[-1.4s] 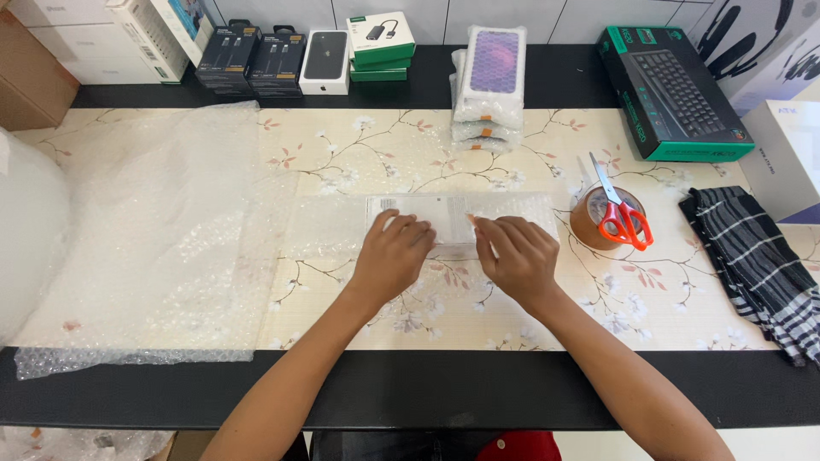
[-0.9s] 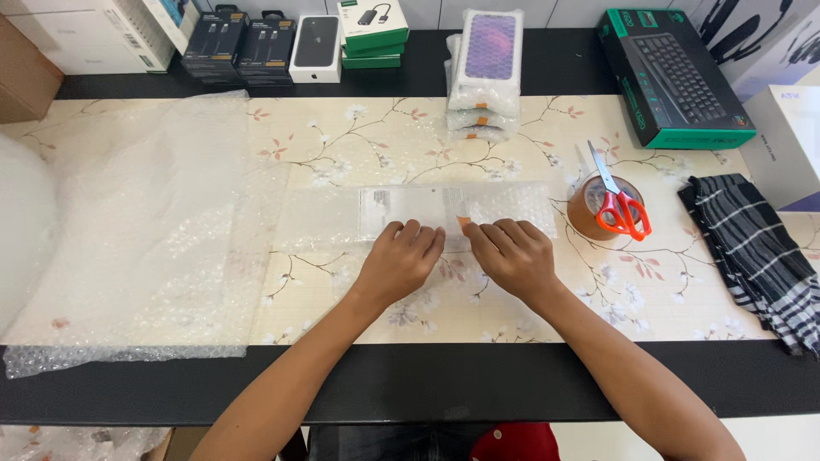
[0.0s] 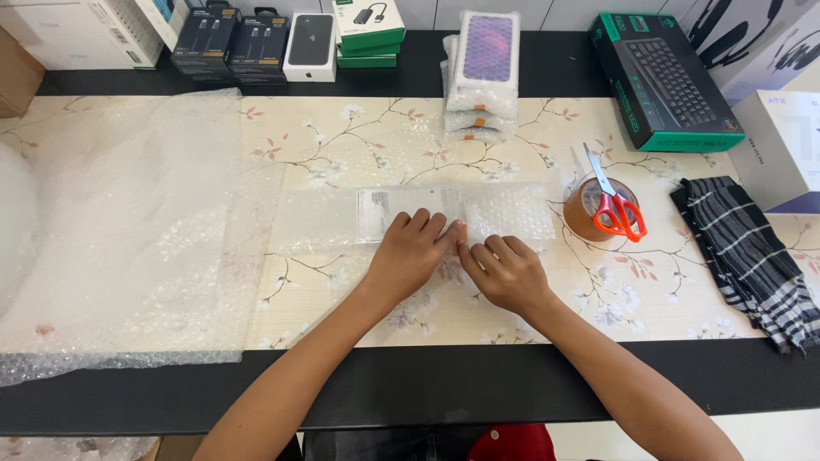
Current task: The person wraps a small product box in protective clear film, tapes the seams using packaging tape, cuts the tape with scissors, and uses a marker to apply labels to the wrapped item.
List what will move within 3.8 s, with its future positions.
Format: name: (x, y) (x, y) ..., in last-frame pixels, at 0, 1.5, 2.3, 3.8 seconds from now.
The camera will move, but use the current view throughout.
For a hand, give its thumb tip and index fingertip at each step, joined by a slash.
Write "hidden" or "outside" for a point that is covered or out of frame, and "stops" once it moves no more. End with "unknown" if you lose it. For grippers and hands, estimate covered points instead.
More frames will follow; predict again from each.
small white box in bubble wrap: (407, 207) (421, 218) stops
brown packaging tape roll: (598, 209) (571, 195) (370, 181) (397, 227)
orange-handled scissors: (610, 197) (595, 183) (445, 194) (440, 213)
left hand: (442, 239)/(454, 228) (551, 237)/(555, 202) (386, 213)/(315, 136) (408, 218)/(406, 215)
right hand: (465, 251)/(465, 248) (568, 196)/(598, 163) (446, 208)/(434, 185) (414, 205)/(416, 210)

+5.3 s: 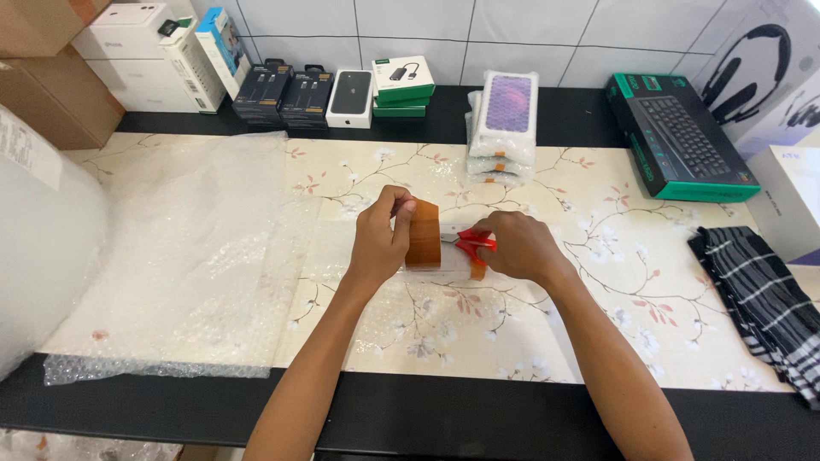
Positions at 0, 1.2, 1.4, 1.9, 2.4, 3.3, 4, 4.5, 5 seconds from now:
brown packaging tape roll: (422, 239) (406, 244) (406, 244) (410, 244) (406, 243) (430, 239) (418, 182) (419, 190) (419, 190)
orange-handled scissors: (466, 239) (478, 225) (477, 225) (480, 224) (503, 212) (455, 231) (422, 162) (430, 182) (430, 182)
small piece of brown tape: hidden hidden hidden hidden (406, 205) (393, 200) (386, 201) (405, 209) (418, 234)
left hand: (410, 199)/(411, 204) (409, 251)/(403, 215) (411, 255)/(404, 215) (414, 256)/(406, 218) (412, 255)/(398, 210) (436, 243)/(389, 201) (381, 217)/(370, 202) (397, 234)/(396, 212) (401, 234)/(412, 229)
right hand: (482, 251)/(474, 232) (505, 253)/(487, 222) (501, 252)/(484, 223) (504, 247)/(492, 225) (523, 240)/(516, 218) (445, 244)/(452, 236) (403, 201)/(420, 160) (427, 185)/(416, 170) (437, 226)/(418, 199)

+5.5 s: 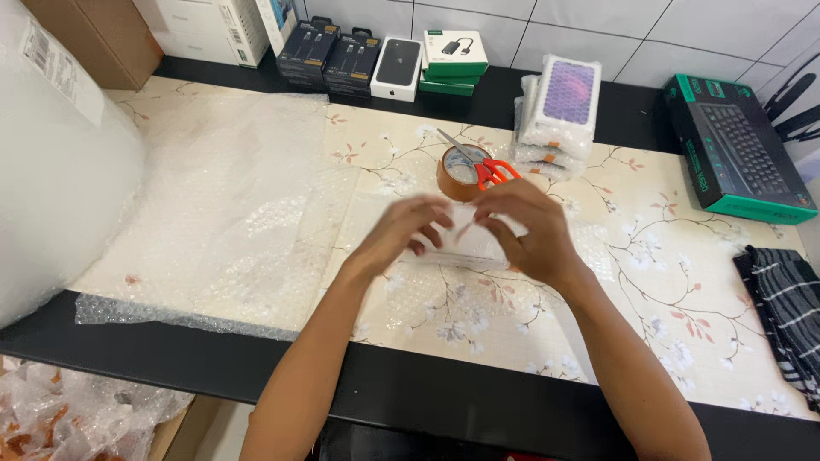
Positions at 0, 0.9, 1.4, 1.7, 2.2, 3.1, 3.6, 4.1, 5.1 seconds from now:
small white box in bubble wrap: (466, 243) (467, 225) (463, 230) (463, 230) (464, 232) (493, 244) (488, 247) (501, 257) (416, 223)
small piece of brown tape: (517, 262) (517, 262) (517, 262) (517, 262) (517, 262) (515, 260) (514, 266) (520, 276) (395, 259)
small piece of brown tape: (464, 229) (434, 234) (430, 240) (429, 242) (427, 244) hidden hidden hidden (382, 186)
left hand: (437, 212)/(454, 219) (425, 251)/(429, 243) (425, 248)/(423, 237) (424, 248)/(425, 240) (420, 250)/(420, 245) (466, 268)/(476, 236) (463, 269)/(471, 246) (464, 283)/(499, 208) (401, 227)/(385, 194)
right hand: (472, 222)/(469, 220) (443, 242)/(439, 240) (436, 252)/(433, 252) (437, 254)/(434, 254) (433, 258)/(433, 263) (500, 277)/(507, 222) (493, 283)/(495, 215) (511, 293)/(512, 215) (426, 238)/(446, 251)

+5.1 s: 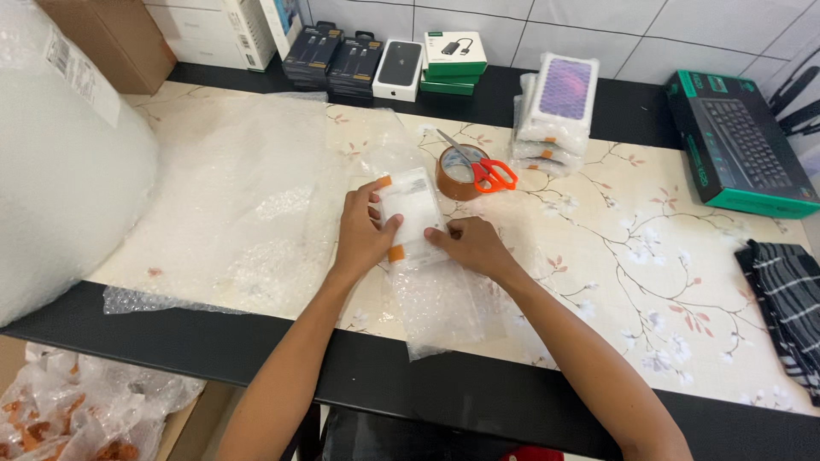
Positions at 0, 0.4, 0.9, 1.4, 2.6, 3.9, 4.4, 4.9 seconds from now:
small white box in bubble wrap: (414, 215) (411, 190) (410, 198) (417, 217) (401, 219) (358, 236) (409, 237) (419, 236)
small piece of brown tape: (396, 254) (401, 240) (397, 233) stops
small piece of brown tape: (383, 182) (388, 158) (388, 166) stops
left hand: (401, 221)/(386, 189) (391, 197)/(370, 173) (393, 215)/(384, 190) (418, 344)/(410, 313) (407, 306)/(401, 301) (418, 301)/(413, 289) (409, 278)/(404, 275) (416, 282)/(411, 267)
right hand: (426, 233)/(447, 246) (430, 216)/(436, 230) (431, 221)/(448, 217) (456, 334)/(454, 314) (450, 291)/(441, 289) (430, 296)/(432, 287) (434, 286)/(433, 279) (431, 285)/(435, 274)

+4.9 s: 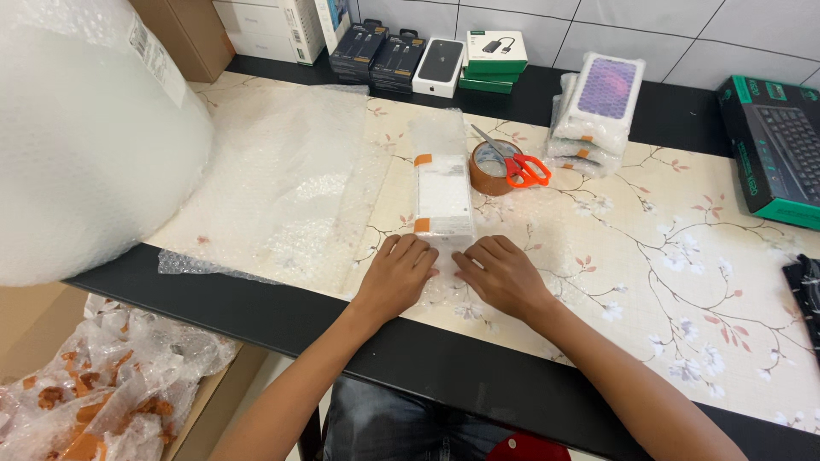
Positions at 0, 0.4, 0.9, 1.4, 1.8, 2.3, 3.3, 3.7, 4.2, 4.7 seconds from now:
small white box in bubble wrap: (443, 196) (440, 192) (441, 182) (453, 178) (470, 161) (488, 160) stops
brown packaging tape roll: (495, 168) (495, 168) (495, 168) (495, 168) (495, 168) (506, 159) (555, 212) (549, 221) (527, 234) (522, 226)
orange-handled scissors: (511, 163) (511, 163) (511, 163) (511, 163) (514, 163) (549, 197) (561, 205) stops
left hand: (440, 268)/(436, 254) (436, 259)/(433, 246) (440, 254)/(430, 242) (438, 249)/(436, 242) (496, 238)/(474, 223) (489, 175)/(489, 164) (545, 248)/(536, 240) (541, 255)/(543, 230) (497, 234)/(526, 227) (520, 225)/(523, 211)
right hand: (455, 272)/(460, 262) (457, 257)/(454, 253) (457, 251)/(455, 247) (458, 246)/(456, 245) (528, 170)/(531, 163) (546, 214)/(558, 211) (530, 259)/(600, 186) (527, 260)/(625, 191) (530, 283)/(527, 236) (510, 250)/(531, 246)

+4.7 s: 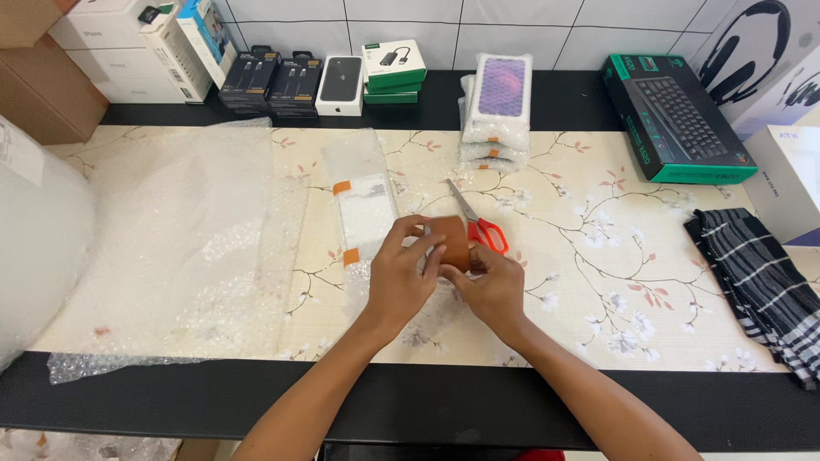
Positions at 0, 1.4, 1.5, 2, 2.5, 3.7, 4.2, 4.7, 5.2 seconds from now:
orange-handled scissors: (475, 222) (475, 222) (475, 222) (475, 222) (475, 222) (475, 222) (486, 218) (513, 244) (498, 240)
left hand: (442, 246)/(442, 232) (452, 243)/(450, 224) (454, 249)/(452, 227) (444, 243)/(446, 237) (443, 241)/(447, 239) (443, 238)/(442, 233) (437, 256)/(433, 227) (443, 264)/(443, 230) (439, 273)/(446, 233)
right hand: (441, 269)/(460, 259) (462, 239)/(463, 240) (461, 239)/(464, 240) (454, 248)/(454, 228) (460, 239)/(462, 242) (486, 233)/(485, 213) (485, 234)/(504, 232) (543, 268)/(529, 231) (531, 262)/(514, 229)

